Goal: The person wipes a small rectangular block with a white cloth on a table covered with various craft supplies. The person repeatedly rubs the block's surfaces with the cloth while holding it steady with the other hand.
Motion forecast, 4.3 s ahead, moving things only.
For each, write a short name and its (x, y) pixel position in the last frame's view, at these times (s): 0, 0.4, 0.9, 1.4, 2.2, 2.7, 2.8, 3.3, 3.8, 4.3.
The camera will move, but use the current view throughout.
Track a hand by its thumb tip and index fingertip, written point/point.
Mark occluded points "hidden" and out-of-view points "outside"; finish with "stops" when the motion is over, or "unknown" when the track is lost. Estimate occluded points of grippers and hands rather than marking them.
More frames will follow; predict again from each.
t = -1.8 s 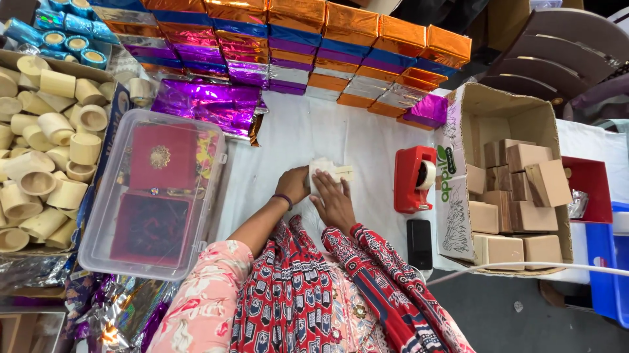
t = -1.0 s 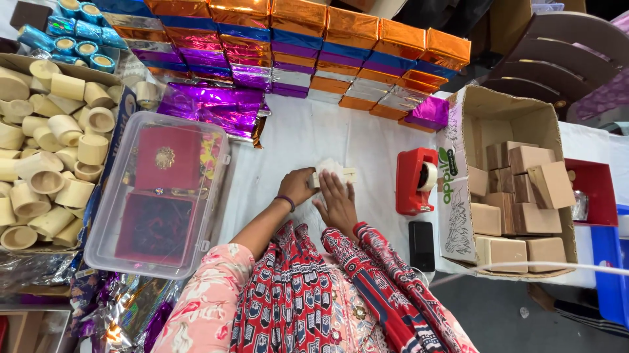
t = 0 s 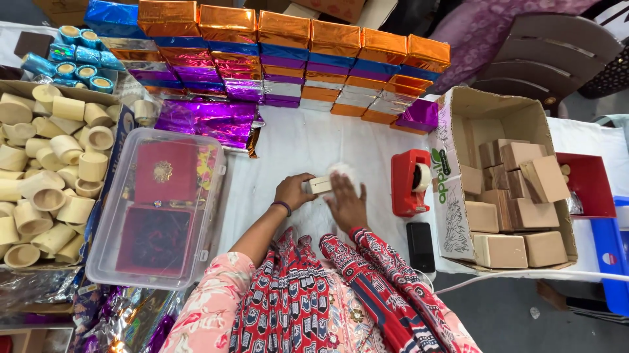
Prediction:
left hand: (316, 197)/(314, 179) (316, 197)/(313, 181) (315, 197)/(313, 181) (316, 196)/(314, 180) (317, 197)/(314, 181) (316, 198)/(315, 182) (318, 198)/(315, 183) (357, 190)/(352, 140) unknown
right hand: (326, 197)/(333, 174) (321, 201)/(328, 178) (325, 196)/(333, 174) (330, 191)/(340, 171) (320, 201)/(327, 177) (331, 196)/(342, 174) (327, 194)/(340, 171) (324, 210)/(326, 186) (324, 206)/(334, 182) (323, 209)/(333, 183)

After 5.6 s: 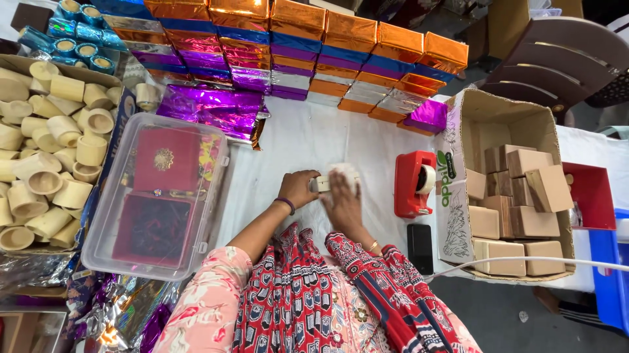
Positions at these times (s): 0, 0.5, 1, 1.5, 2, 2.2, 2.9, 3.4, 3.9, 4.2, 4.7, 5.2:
small white cloth: (344, 174) (330, 175) (328, 176) (338, 175) (351, 173) (348, 173) (357, 172) stops
right hand: (321, 196)/(332, 173) (315, 202)/(324, 177) (315, 204)/(322, 180) (326, 198)/(329, 178) (334, 194)/(342, 173) (326, 195)/(338, 173) (338, 191)/(349, 171) (334, 193)/(347, 171) (334, 190)/(349, 170) (335, 194)/(345, 173) (336, 193)/(348, 173) (337, 189)/(350, 169)

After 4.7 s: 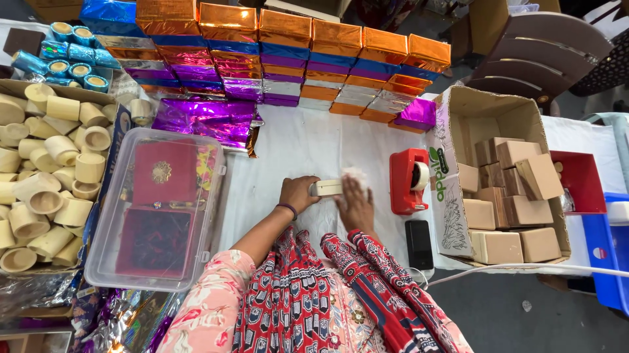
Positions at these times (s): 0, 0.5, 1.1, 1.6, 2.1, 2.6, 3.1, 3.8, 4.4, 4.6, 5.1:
small white cloth: (354, 176) (354, 176) (329, 179) (326, 180) (332, 180) (346, 177) (355, 175) (322, 181) (352, 175) (326, 181) (325, 179)
right hand: (335, 197)/(345, 176) (336, 193)/(347, 172) (311, 205)/(320, 181) (311, 211)/(317, 186) (320, 205)/(325, 182) (330, 199)/(337, 177) (336, 194)/(346, 172) (303, 212)/(313, 186) (334, 195)/(342, 174) (311, 210)/(319, 184) (311, 207)/(317, 184)

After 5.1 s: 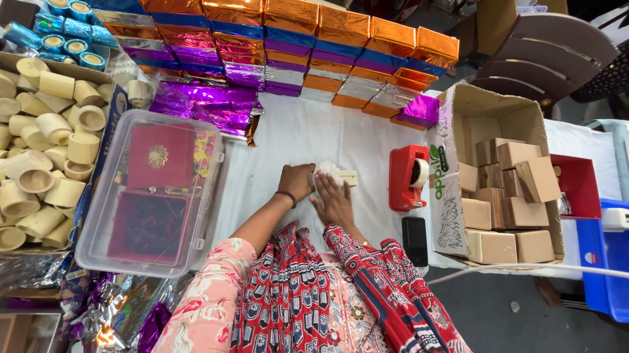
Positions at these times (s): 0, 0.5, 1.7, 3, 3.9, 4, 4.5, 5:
small white cloth: (326, 171) (340, 170) (329, 172) (338, 160) (346, 155) (352, 154) (346, 157) (332, 159)
left hand: (317, 186)/(315, 172) (314, 185)/(315, 173) (317, 187)/(317, 174) (329, 176)/(326, 154) (328, 180)/(328, 160) (332, 179)/(329, 160) (326, 180)/(326, 160) (321, 173)/(322, 160)
right hand: (311, 198)/(318, 175) (320, 194)/(329, 170) (312, 201)/(321, 177) (324, 185)/(331, 163) (333, 178)/(342, 156) (336, 175)/(352, 155) (326, 182)/(338, 158) (320, 188)/(326, 165)

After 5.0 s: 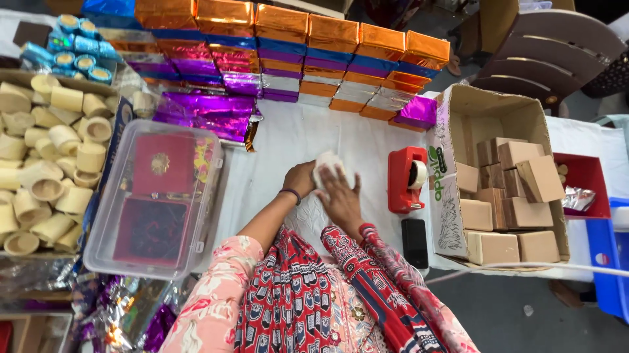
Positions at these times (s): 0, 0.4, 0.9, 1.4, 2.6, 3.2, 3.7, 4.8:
small pale rectangular wooden block: (328, 172) (323, 170) (322, 170) (328, 168) (327, 170) (329, 168) (330, 172) (320, 182)
small white cloth: (328, 163) (332, 162) (334, 159) (320, 164) (324, 162) (319, 165) (342, 165) (303, 182)
left hand: (319, 177)/(320, 163) (318, 176)/(319, 163) (320, 180)/(317, 165) (313, 176)/(312, 166) (314, 178)/(312, 166) (313, 181)/(311, 168) (328, 185)/(326, 170) (304, 199)/(298, 186)
right hand: (316, 192)/(322, 169) (316, 195)/(326, 166) (316, 190)/(328, 163) (309, 199)/(313, 172) (314, 194)/(318, 169) (306, 201)/(312, 174) (336, 190)/(343, 166) (297, 218)/(301, 188)

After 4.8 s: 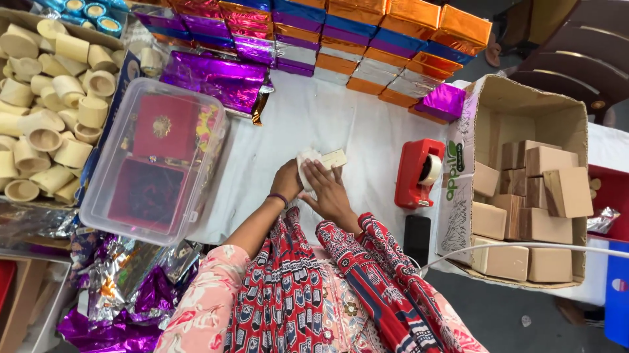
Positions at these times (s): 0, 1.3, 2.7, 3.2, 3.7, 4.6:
small white cloth: (309, 160) (342, 151) (344, 154) (347, 153) (342, 152) (339, 153)
right hand: (298, 196)/(306, 166) (324, 177)/(337, 151) (330, 180)/(337, 157) (337, 176)/(339, 155) (325, 175)/(333, 151) (324, 174)/(331, 151)

